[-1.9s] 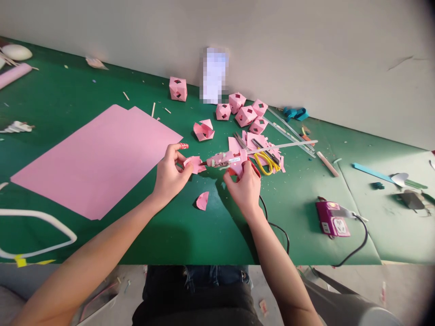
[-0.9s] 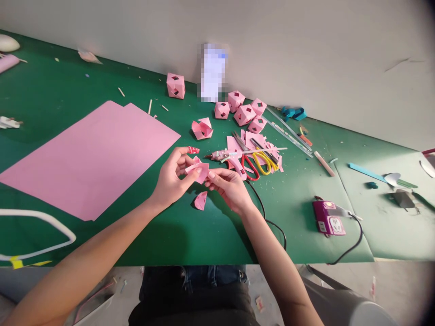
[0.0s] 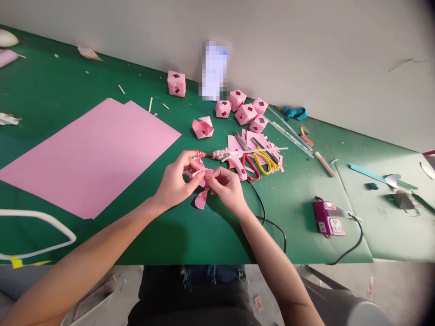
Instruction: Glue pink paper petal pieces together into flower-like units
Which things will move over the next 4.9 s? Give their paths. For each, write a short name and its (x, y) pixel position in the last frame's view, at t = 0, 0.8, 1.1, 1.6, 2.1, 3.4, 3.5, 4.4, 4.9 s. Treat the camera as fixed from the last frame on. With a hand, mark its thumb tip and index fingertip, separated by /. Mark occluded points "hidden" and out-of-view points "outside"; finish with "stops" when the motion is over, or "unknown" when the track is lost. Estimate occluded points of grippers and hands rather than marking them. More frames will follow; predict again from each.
folded pink paper petal piece: (205, 176) (205, 176) (203, 174) (203, 177) (205, 175) (191, 161) stops
left hand: (204, 173)/(202, 158) (205, 174)/(203, 159) (206, 170)/(200, 156) (208, 177)/(207, 162) (207, 170)/(204, 160) (190, 157)/(188, 151) stops
right hand: (202, 174)/(212, 184) (204, 173)/(210, 184) (213, 167)/(207, 182) (208, 174)/(202, 169) (210, 172)/(209, 176) (225, 78)/(221, 69) (223, 80)/(219, 70) (223, 86)/(214, 81) (232, 82)/(229, 79)

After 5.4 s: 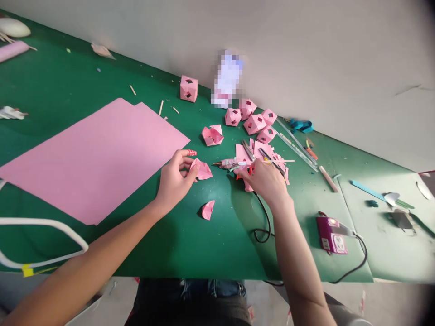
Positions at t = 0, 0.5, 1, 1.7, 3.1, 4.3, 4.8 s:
pink hot glue gun: (235, 165) (237, 168) (238, 165) (237, 165) (245, 167) (244, 168) (247, 166)
right hand: (239, 171)/(250, 173) (238, 176)/(244, 176) (236, 176)/(246, 184) (236, 178)/(243, 184) (242, 178)/(252, 186) stops

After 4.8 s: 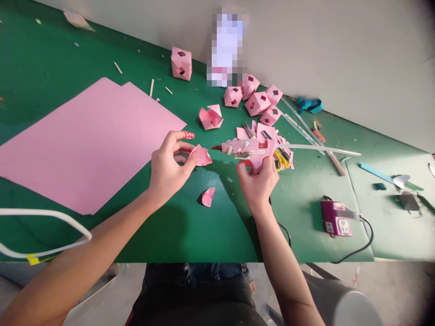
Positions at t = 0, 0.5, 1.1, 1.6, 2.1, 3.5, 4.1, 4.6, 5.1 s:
pink hot glue gun: (249, 149) (241, 153) (239, 147) stops
folded pink paper petal piece: (200, 156) (200, 155) (202, 159) (210, 167) (209, 168) (216, 164) (216, 168) (212, 171) (215, 173)
left hand: (198, 154)/(191, 139) (198, 152)/(190, 139) (206, 155)/(198, 142) (215, 163)/(207, 145) (212, 165)/(207, 149) (213, 161)/(207, 151) (218, 168)/(210, 155) (214, 167)/(211, 157) (214, 170)/(214, 149)
right hand: (246, 163)/(257, 171) (242, 165)/(251, 170) (239, 153)/(248, 152) (217, 166)/(214, 168) (210, 167)/(207, 168) (221, 162)/(217, 169) (220, 164)/(220, 172) (212, 168)/(213, 174) (212, 171)/(216, 176)

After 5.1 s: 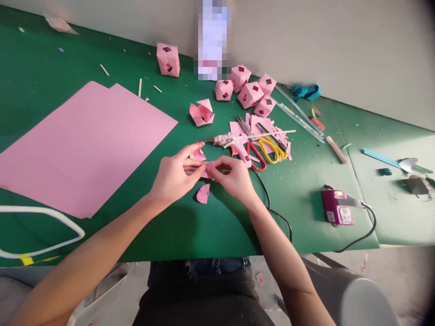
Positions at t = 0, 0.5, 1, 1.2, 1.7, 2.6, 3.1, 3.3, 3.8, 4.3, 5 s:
folded pink paper petal piece: (209, 169) (210, 168) (206, 167) (206, 167) (206, 169) (216, 160) (236, 149) (237, 149) (248, 151) (233, 155) (239, 151)
partly assembled pink paper flower unit: (202, 112) (202, 112) (202, 112) (202, 112) (202, 112) (202, 112) (200, 111) (199, 109) (199, 147) (205, 159) (208, 159)
left hand: (207, 167)/(205, 145) (209, 166)/(206, 146) (205, 161)/(200, 144) (205, 161)/(201, 144) (206, 167)/(207, 148) (209, 143)/(205, 117) (208, 126)/(197, 87) (206, 124)/(194, 84) (210, 166)/(198, 119) (220, 185)/(210, 142) (200, 151)/(197, 132)
right hand: (205, 167)/(209, 172) (207, 168)/(210, 170) (208, 166)/(207, 173) (206, 168)/(209, 175) (207, 168)/(215, 179) (219, 163)/(210, 155) (231, 156)/(240, 142) (232, 156)/(241, 143) (246, 158)/(253, 135) (232, 160)/(236, 141) (241, 154)/(238, 134)

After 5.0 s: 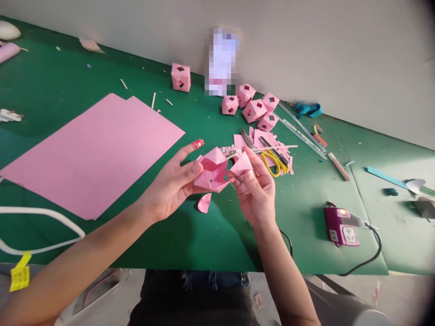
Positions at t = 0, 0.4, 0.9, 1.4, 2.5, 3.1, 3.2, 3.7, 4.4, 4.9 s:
folded pink paper petal piece: (241, 165) (229, 167) (226, 169) (231, 180) (234, 173) (222, 178) (221, 177) (226, 174) (225, 171) (218, 182)
partly assembled pink paper flower unit: (211, 170) (203, 165) (205, 167) (204, 164) (207, 172) (205, 172) (206, 171) (211, 166) (212, 167) (205, 179)
left hand: (205, 163)/(202, 144) (207, 172)/(192, 139) (211, 177)/(195, 143) (204, 178)/(192, 141) (207, 183)/(199, 146) (211, 182)/(199, 146) (209, 179)/(197, 146) (214, 186)/(203, 152) (215, 181)/(206, 154) (207, 175)/(207, 159)
right hand: (243, 168)/(241, 148) (229, 174)/(233, 151) (229, 178)/(230, 161) (236, 183)/(234, 166) (239, 178)/(241, 167) (223, 185)/(230, 173) (221, 185)/(229, 174) (225, 179)/(227, 164) (225, 178)/(228, 163) (222, 187)/(218, 173)

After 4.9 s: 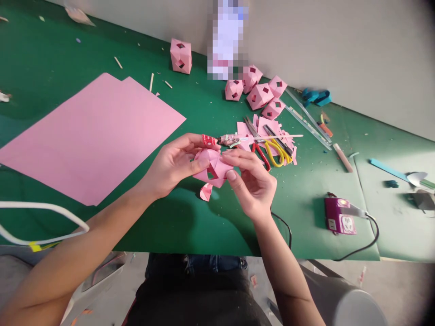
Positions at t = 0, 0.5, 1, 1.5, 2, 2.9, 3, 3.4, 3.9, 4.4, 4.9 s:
left hand: (212, 161)/(211, 145) (216, 167)/(209, 150) (209, 170)/(204, 149) (207, 170)/(201, 150) (207, 175)/(202, 161) (207, 172)/(201, 164) (207, 173)/(201, 164) (208, 179)/(205, 166) (209, 187)/(207, 169) (208, 178)/(202, 165) (207, 185)/(209, 153)
right hand: (227, 174)/(223, 159) (223, 170)/(226, 157) (226, 171)/(230, 158) (228, 171)/(234, 158) (226, 175)/(229, 160) (226, 174)/(222, 164) (226, 173)/(223, 164) (227, 176)/(228, 159) (227, 177)/(227, 157) (228, 172)/(224, 159) (229, 175)/(228, 162)

